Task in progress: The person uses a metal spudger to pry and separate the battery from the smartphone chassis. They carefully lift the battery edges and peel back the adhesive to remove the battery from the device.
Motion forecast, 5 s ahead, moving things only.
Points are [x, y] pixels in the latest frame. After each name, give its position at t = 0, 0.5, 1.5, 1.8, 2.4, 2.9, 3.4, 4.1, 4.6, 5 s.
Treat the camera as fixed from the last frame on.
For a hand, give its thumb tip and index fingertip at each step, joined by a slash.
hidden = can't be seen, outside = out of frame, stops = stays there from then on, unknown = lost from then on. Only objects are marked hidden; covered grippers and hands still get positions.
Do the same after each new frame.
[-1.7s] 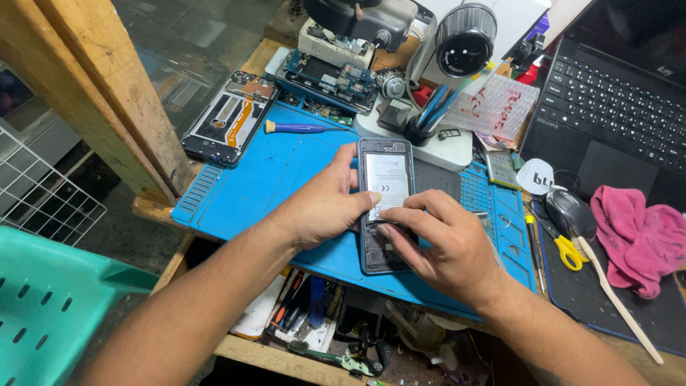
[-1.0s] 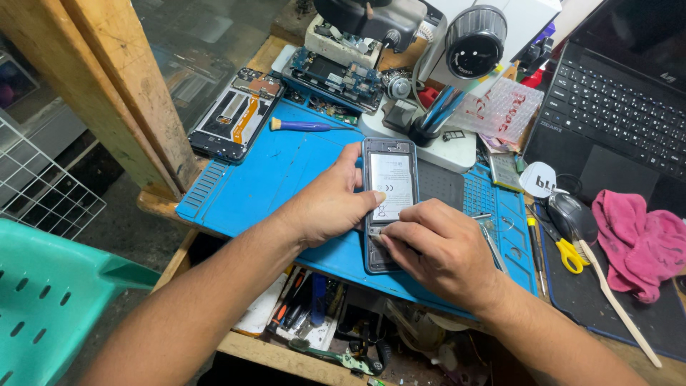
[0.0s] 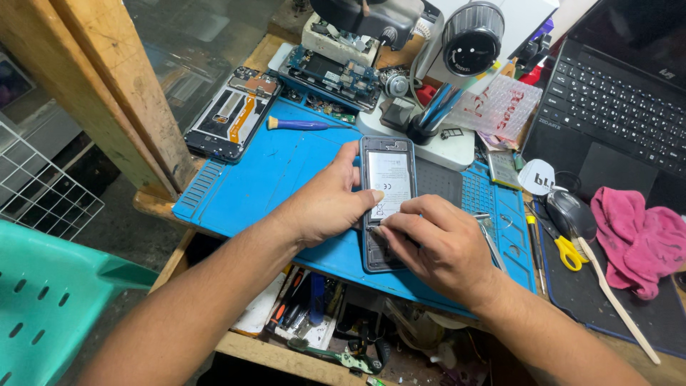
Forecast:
right hand: [384, 235]/[390, 224] [384, 237]/[390, 227] [384, 236]/[389, 225] [382, 241]/[389, 230] [383, 236]/[388, 225] [384, 235]/[389, 224] [384, 241]/[389, 231] [385, 242]/[390, 231] [383, 249]/[388, 238] [383, 249]/[388, 238]

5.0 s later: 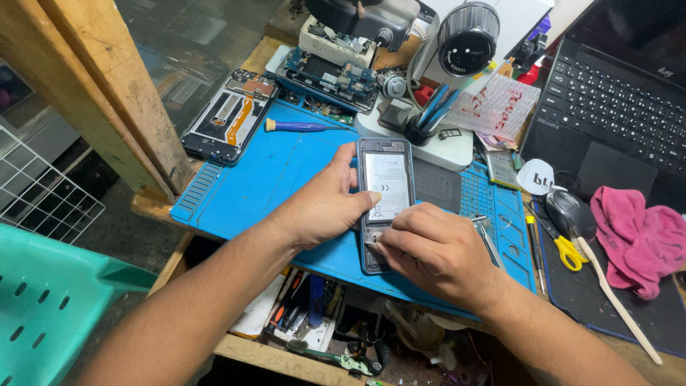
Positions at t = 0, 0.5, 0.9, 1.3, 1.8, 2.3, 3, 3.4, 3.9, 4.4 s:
small thin metal pry blade: [371, 243] [372, 251] stops
right hand: [381, 250]/[385, 239] [383, 255]/[386, 245] [379, 262]/[382, 251] [382, 261]/[384, 250] [383, 262]/[386, 251] [383, 264]/[382, 253] [381, 262]/[385, 251] stops

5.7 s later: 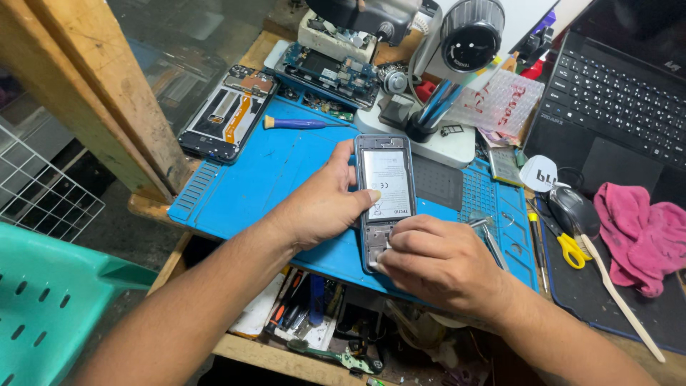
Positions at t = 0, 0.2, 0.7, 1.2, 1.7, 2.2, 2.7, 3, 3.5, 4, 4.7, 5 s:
small thin metal pry blade: [373, 264] [374, 256] [375, 261] [376, 268] [373, 255] [373, 266] [373, 256] [373, 254] [373, 253] [371, 248] [375, 272] [426, 198]
right hand: [383, 271]/[383, 259] [383, 265]/[385, 252] [385, 267]/[384, 254] [385, 270]/[385, 259] [388, 268]/[386, 254] [388, 272]/[382, 259] [391, 268]/[385, 256] [389, 268]/[383, 254] [389, 263]/[384, 248] [385, 258]/[383, 242] [390, 280]/[381, 266] [437, 205]/[438, 194]

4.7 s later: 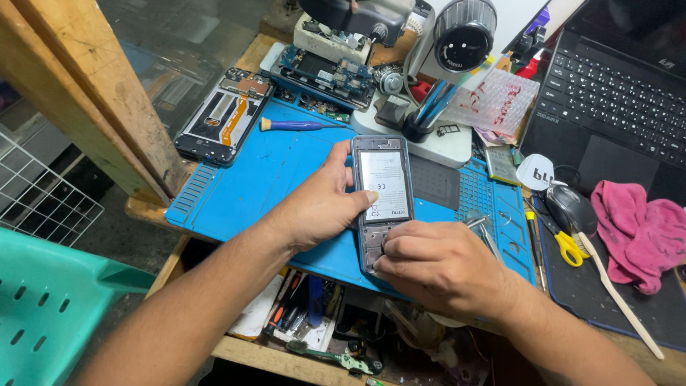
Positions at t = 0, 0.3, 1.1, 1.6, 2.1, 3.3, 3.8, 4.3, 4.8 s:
dark smartphone with exposed white battery: [384, 204] [381, 203] [405, 244] [412, 250] [460, 256] [405, 246] stops
small thin metal pry blade: [373, 270] [424, 196] [484, 144] [483, 143] [442, 260] [360, 215] [352, 216] [356, 216] [356, 221]
left hand: [376, 195]/[369, 152] [371, 195]/[368, 150] [430, 250]/[436, 218] [433, 288]/[443, 221] [438, 289]/[439, 254] [356, 286]/[341, 203] [351, 279]/[330, 206] stops
right hand: [388, 278]/[379, 264] [434, 203]/[436, 192] [494, 149]/[482, 148] [493, 149]/[487, 149] [452, 260]/[460, 244] [365, 220]/[371, 212] [364, 228]/[366, 217] [367, 224]/[369, 215] [362, 230]/[367, 217]

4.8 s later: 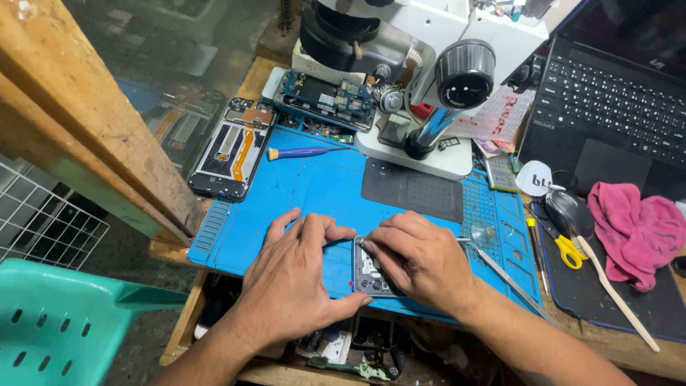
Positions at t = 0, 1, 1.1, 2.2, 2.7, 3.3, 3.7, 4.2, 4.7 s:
left hand: [362, 299]/[335, 230] [360, 301]/[336, 232] [361, 302]/[336, 231] [361, 303]/[338, 232] [339, 252]/[334, 253] [357, 302]/[345, 234] [356, 304]/[343, 238] [356, 304]/[340, 243] [355, 303]/[345, 239]

